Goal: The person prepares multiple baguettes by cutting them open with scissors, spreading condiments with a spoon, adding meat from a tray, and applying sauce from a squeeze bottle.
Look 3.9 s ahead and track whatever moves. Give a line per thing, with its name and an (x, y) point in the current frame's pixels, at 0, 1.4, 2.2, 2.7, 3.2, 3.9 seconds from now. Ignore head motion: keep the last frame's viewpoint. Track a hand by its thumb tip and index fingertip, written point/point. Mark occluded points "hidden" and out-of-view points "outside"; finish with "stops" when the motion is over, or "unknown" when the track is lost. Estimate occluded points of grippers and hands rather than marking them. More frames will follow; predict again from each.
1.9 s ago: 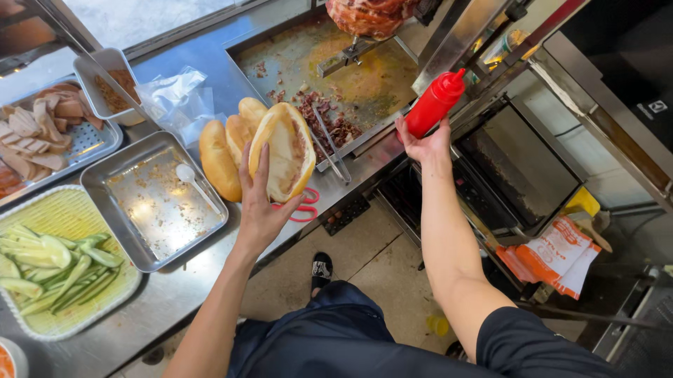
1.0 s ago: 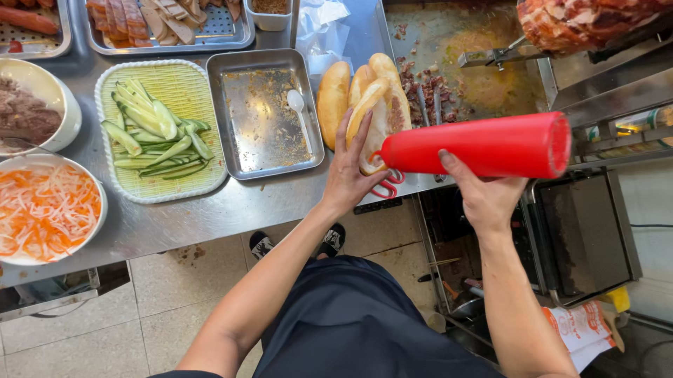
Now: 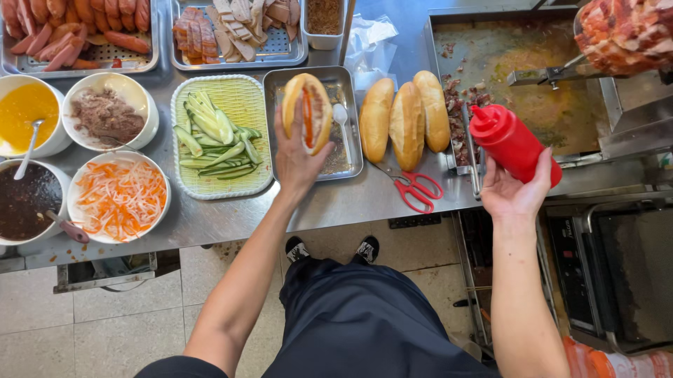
red squeeze bottle: (513, 144) (582, 175) stops
golden baguette: (307, 112) (288, 120) stops
golden baguette: (407, 125) (428, 121) (431, 127) (433, 131) (392, 142) (157, 173)
left hand: (333, 149)/(295, 99) (413, 140)/(397, 114) (409, 151)/(403, 106) (412, 154)/(406, 107) (354, 151)/(371, 130) (195, 180)/(155, 121)
right hand: (553, 148)/(516, 137) (432, 146)/(424, 145) (412, 141)/(441, 88) (407, 145)/(437, 84) (390, 150)/(399, 92) (241, 173)/(230, 95)

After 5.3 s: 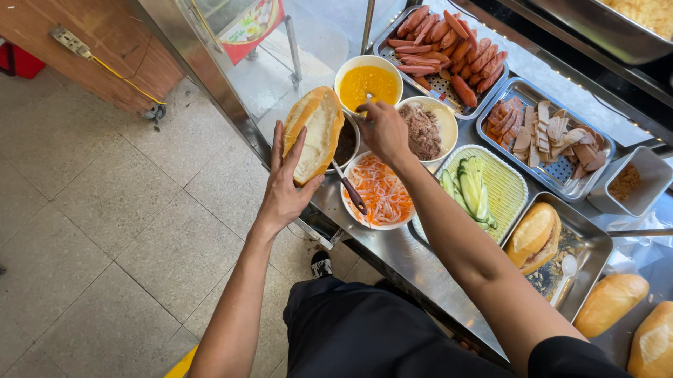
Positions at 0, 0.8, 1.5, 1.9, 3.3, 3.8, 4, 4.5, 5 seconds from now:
golden baguette: (312, 134) (303, 129) (323, 115) (329, 105) (347, 106) (354, 108) (354, 108) (355, 110) (384, 105)
small metal spoon: (367, 102) (366, 105) (370, 111) (360, 161) hidden hidden hidden hidden (349, 102)
long metal spoon: (420, 166) (420, 166) hidden hidden (408, 151) (431, 146) (425, 151) (436, 149) (403, 142)
left hand: (323, 179)/(303, 125) (318, 172)/(296, 114) (330, 160)/(316, 98) (330, 155)/(327, 94) (349, 152)/(338, 90) (356, 154)/(344, 90) (355, 154)/(346, 90) (356, 157)/(348, 93) (377, 156)/(383, 87)
right hand: (357, 117)/(358, 108) (376, 105)/(374, 102) (396, 124)/(387, 115) (386, 171)/(375, 161) (410, 156)/(416, 140) (439, 162)/(437, 156) (434, 161)/(432, 155) (452, 147)/(442, 148) (402, 169)/(402, 148)

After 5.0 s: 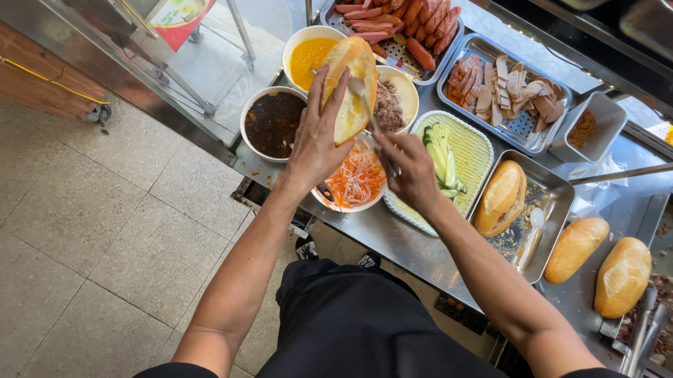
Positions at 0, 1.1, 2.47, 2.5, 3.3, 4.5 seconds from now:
golden baguette: (348, 89) (348, 103) (498, 170) (510, 181) (613, 302) (591, 277)
long metal spoon: (374, 126) (411, 72) hidden hidden hidden (435, 151)
left hand: (350, 143)/(343, 70) (344, 163)/(346, 86) (489, 232)/(529, 160) (501, 242)/(546, 172) (618, 364)/outside (587, 335)/(630, 273)
right hand: (378, 153)/(374, 132) (427, 74)/(421, 68) (593, 255)/(602, 241) (615, 274)/(622, 260) outside outside

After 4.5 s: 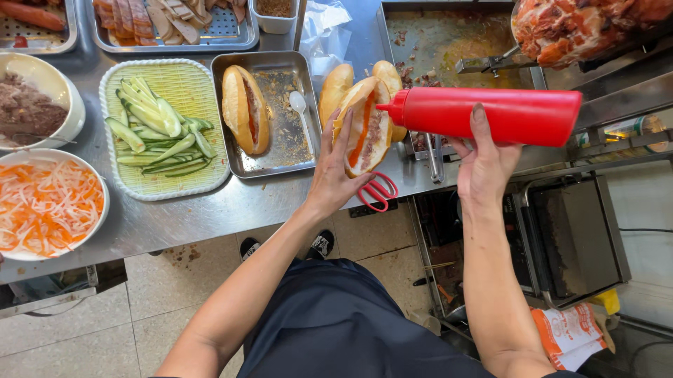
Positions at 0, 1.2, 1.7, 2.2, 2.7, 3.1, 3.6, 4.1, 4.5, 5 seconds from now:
red squeeze bottle: (484, 116) (557, 162) (551, 166) (551, 166) (551, 166) (551, 166) (551, 166) (551, 166) hidden hidden
golden baguette: (364, 126) (289, 103) stops
golden baguette: (334, 93) (370, 103) (372, 108) (355, 116) (349, 130) (355, 120) (331, 102) (155, 138) outside outside
left hand: (375, 179)/(348, 109) (372, 129)/(365, 98) (379, 127)/(352, 92) (356, 152)/(341, 100) (345, 145)/(334, 97) (339, 140)/(358, 117) (334, 156)/(325, 106) (160, 164)/(125, 108) (26, 215)/outside outside
right hand: (477, 119)/(490, 106) (556, 163)/(492, 173) (482, 141)/(470, 136) (357, 144)/(383, 75) (366, 142)/(383, 83) (369, 140)/(382, 82) (328, 137)/(336, 88) (190, 154)/(153, 70) (4, 189)/outside (15, 172)/outside

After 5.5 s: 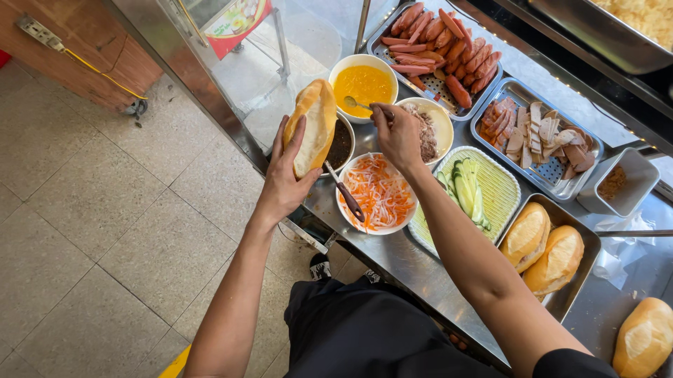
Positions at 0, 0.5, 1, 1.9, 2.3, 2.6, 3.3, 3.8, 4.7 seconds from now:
golden baguette: (311, 127) (311, 130) (308, 129) (341, 108) (338, 102) (333, 106) (364, 102) (360, 105) (360, 109)
small metal spoon: (368, 107) (369, 109) (369, 106) (388, 98) (358, 177) (377, 100) hidden hidden hidden
long metal spoon: (431, 176) (431, 176) (431, 176) (431, 176) (431, 176) (430, 166) (427, 146) (423, 151) (438, 150)
left hand: (321, 173)/(302, 116) (321, 173)/(300, 113) (320, 171)/(298, 109) (335, 163)/(343, 103) (334, 156)/(334, 92) (337, 159)/(321, 91) (362, 149)/(353, 86) (361, 152)/(351, 89) (360, 156)/(353, 89)
right hand: (376, 110)/(374, 104) (383, 110)/(379, 106) (403, 109)/(392, 108) (403, 107)/(396, 98) (377, 210)/(369, 195) (374, 121)/(379, 98) (427, 154)/(424, 147) (434, 161)/(433, 156) (451, 152)/(442, 148)

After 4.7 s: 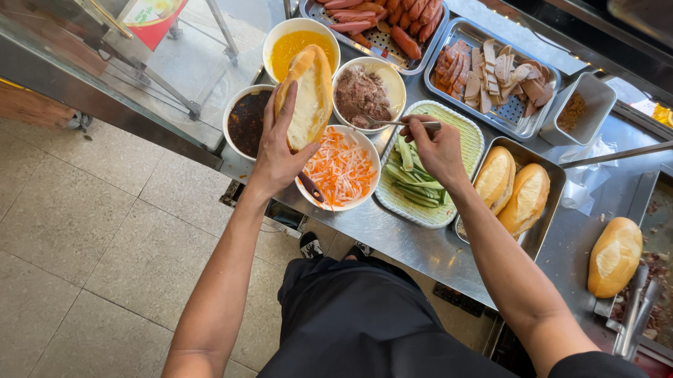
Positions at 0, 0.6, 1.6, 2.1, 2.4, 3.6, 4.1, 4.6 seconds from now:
golden baguette: (305, 98) (328, 81) (323, 80) (329, 83) (322, 82) (281, 105) (317, 112) (308, 100)
long metal spoon: (397, 123) (358, 143) (344, 162) (385, 107) (411, 109) (370, 103) (356, 108) (375, 134)
left hand: (317, 146)/(292, 79) (335, 135)/(322, 63) (325, 138)/(318, 60) (322, 144)/(333, 82) (317, 145)/(319, 73) (296, 155)/(264, 84) (319, 161)/(315, 84) (314, 156)/(298, 78)
right hand: (411, 122)/(403, 120) (365, 167)/(358, 148) (358, 191)/(348, 173) (404, 106)/(396, 103) (430, 108)/(421, 105) (367, 98)/(365, 101) (369, 139)/(363, 123) (381, 143)/(378, 134)

